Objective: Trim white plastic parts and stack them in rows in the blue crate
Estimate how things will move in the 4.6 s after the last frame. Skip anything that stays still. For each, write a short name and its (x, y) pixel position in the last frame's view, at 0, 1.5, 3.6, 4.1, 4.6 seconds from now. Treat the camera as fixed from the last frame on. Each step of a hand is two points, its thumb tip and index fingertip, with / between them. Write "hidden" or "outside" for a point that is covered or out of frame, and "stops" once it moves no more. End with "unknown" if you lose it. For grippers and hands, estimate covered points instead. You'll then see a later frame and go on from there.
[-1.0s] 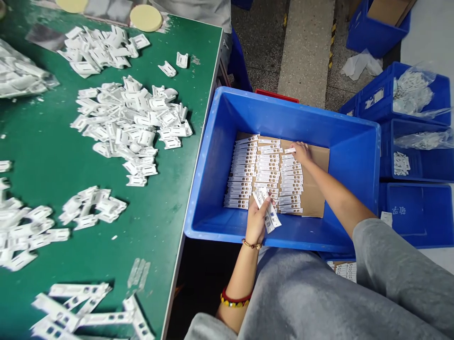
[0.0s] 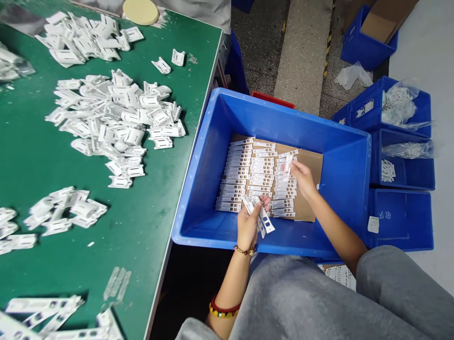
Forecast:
bunch of long white plastic strips: (258, 214) (259, 212) (265, 208) (266, 208) (262, 205)
white plastic strip with holes: (289, 162) (290, 153) stops
white plastic strip with holes: hidden (266, 205) (303, 217) (306, 222) (306, 222)
left hand: (264, 201)/(263, 198) (266, 204)/(264, 196) (270, 206)/(270, 197) (279, 212)/(278, 205) (276, 208)/(274, 201)
right hand: (289, 164)/(283, 161) (266, 201)/(265, 210) (301, 218)/(302, 213) (276, 224)/(274, 211) unknown

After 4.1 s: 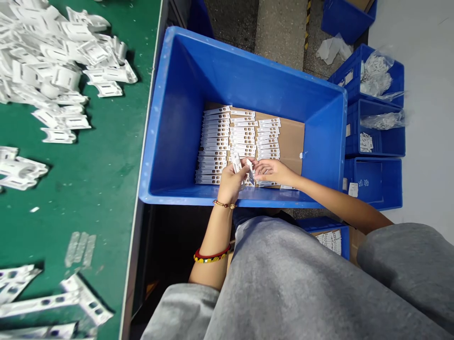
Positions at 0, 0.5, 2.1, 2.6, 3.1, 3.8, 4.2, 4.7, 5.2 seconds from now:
bunch of long white plastic strips: (241, 165) (236, 161) (245, 297) (269, 329) (200, 330) (59, 330) (70, 332) (95, 301) (87, 320)
white plastic strip with holes: (251, 170) hidden (290, 188) hidden hidden hidden hidden hidden hidden
left hand: (255, 166)/(254, 162) (251, 162)/(250, 158) (257, 313)/(250, 315) (287, 318)/(274, 330) unknown

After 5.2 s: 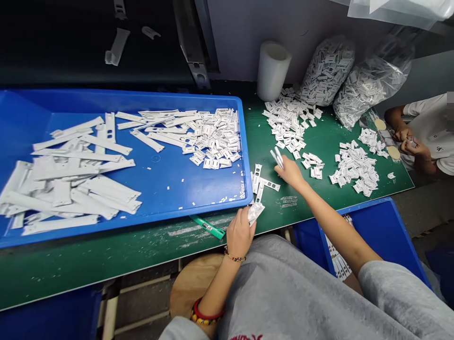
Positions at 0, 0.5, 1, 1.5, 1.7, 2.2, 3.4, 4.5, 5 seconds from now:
bunch of long white plastic strips: (255, 212) (251, 205) (275, 218) (255, 214) (251, 210) (261, 201) (263, 200) (261, 207) (254, 218)
handful of white slotted plastic strips: (277, 158) (270, 160) (284, 198) (292, 189) (274, 204) (268, 176) (283, 172) (278, 185) (267, 181)
left hand: (251, 218)/(251, 210) (253, 206)/(245, 210) (276, 215)/(274, 214) (256, 214)/(257, 214) (252, 213)/(249, 208) (258, 210)/(256, 202) (265, 209)/(259, 204) (261, 213)/(263, 212) (262, 214)/(264, 214)
right hand: (276, 168)/(276, 167) (266, 164)/(267, 169) (278, 197)/(279, 202) (289, 195)/(287, 194) (287, 207)/(277, 201) (273, 186)/(274, 177) (282, 178)/(287, 176) (278, 193)/(284, 191) (266, 192)/(272, 187)

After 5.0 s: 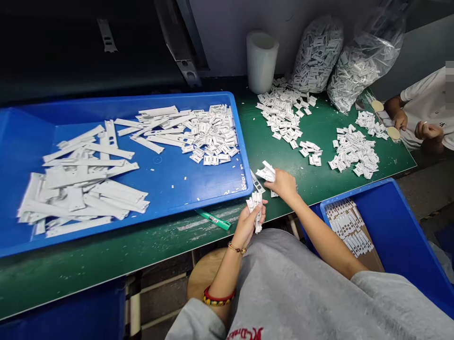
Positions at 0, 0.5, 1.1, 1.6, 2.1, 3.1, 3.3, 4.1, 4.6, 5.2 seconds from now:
bunch of long white plastic strips: (255, 207) (256, 205) (268, 172) (289, 176) (293, 173) (286, 216) (282, 237) (301, 224) (362, 275) (383, 261)
handful of white slotted plastic strips: (267, 173) (267, 174) (281, 166) (294, 176) hidden hidden hidden hidden hidden hidden
white plastic strip with holes: hidden hidden hidden hidden hidden hidden hidden hidden (376, 285) (392, 299)
left hand: (262, 202)/(266, 203) (274, 207)/(265, 205) (289, 177)/(271, 170) (304, 186)/(291, 166) (306, 185)/(291, 165) (299, 220)/(293, 210) (294, 240)/(283, 226) (306, 223)/(303, 216) (379, 287)/(367, 273) (394, 267)/(388, 263)
right hand: (266, 183)/(272, 178) (266, 184)/(270, 178) (275, 174)/(280, 168) (286, 179)/(287, 168) (284, 177)/(285, 172) (301, 244)/(306, 220) (331, 267)/(331, 253) (342, 279)/(338, 272) (389, 312)/(374, 297) (392, 303)/(385, 296)

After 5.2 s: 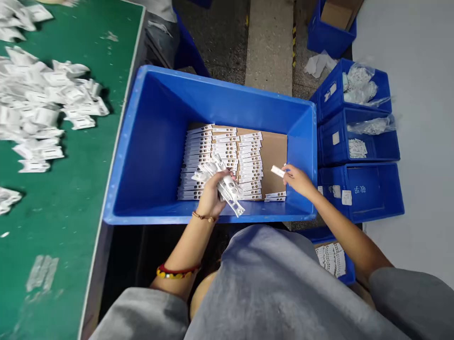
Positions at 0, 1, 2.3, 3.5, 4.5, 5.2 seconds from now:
bunch of long white plastic strips: (221, 181) (235, 165) (234, 165) (246, 171) (236, 163) (237, 164)
white plastic strip with holes: (279, 172) (273, 190) stops
white plastic strip with holes: hidden hidden hidden (252, 178) (270, 179) (274, 180)
left hand: (231, 173)/(231, 172) (245, 158)/(242, 155) (247, 158)/(241, 156) (257, 177)/(251, 170) (250, 167)/(241, 162) (251, 167)/(242, 162)
right hand: (282, 173)/(278, 173) (276, 186)/(273, 186) (280, 182)/(277, 184) (247, 185)/(251, 180) (271, 181)/(272, 181) (278, 177)/(275, 177)

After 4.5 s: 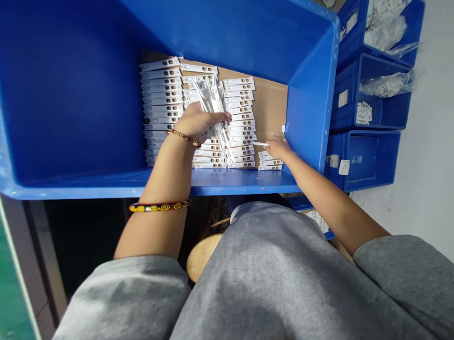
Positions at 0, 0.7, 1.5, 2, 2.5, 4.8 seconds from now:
bunch of long white plastic strips: (215, 113) (218, 115) (218, 114) (191, 95) hidden (201, 96)
white plastic strip with holes: hidden hidden (231, 146) (265, 137) (266, 140) (268, 141)
left hand: (237, 121)/(224, 113) (238, 121)/(226, 114) (235, 122)/(226, 115) (216, 100)/(203, 97) unknown
right hand: (264, 145)/(266, 147) (273, 142)/(269, 142) (235, 140)/(233, 149) (272, 140)/(266, 138) (275, 144)/(268, 138) (274, 149)/(268, 150)

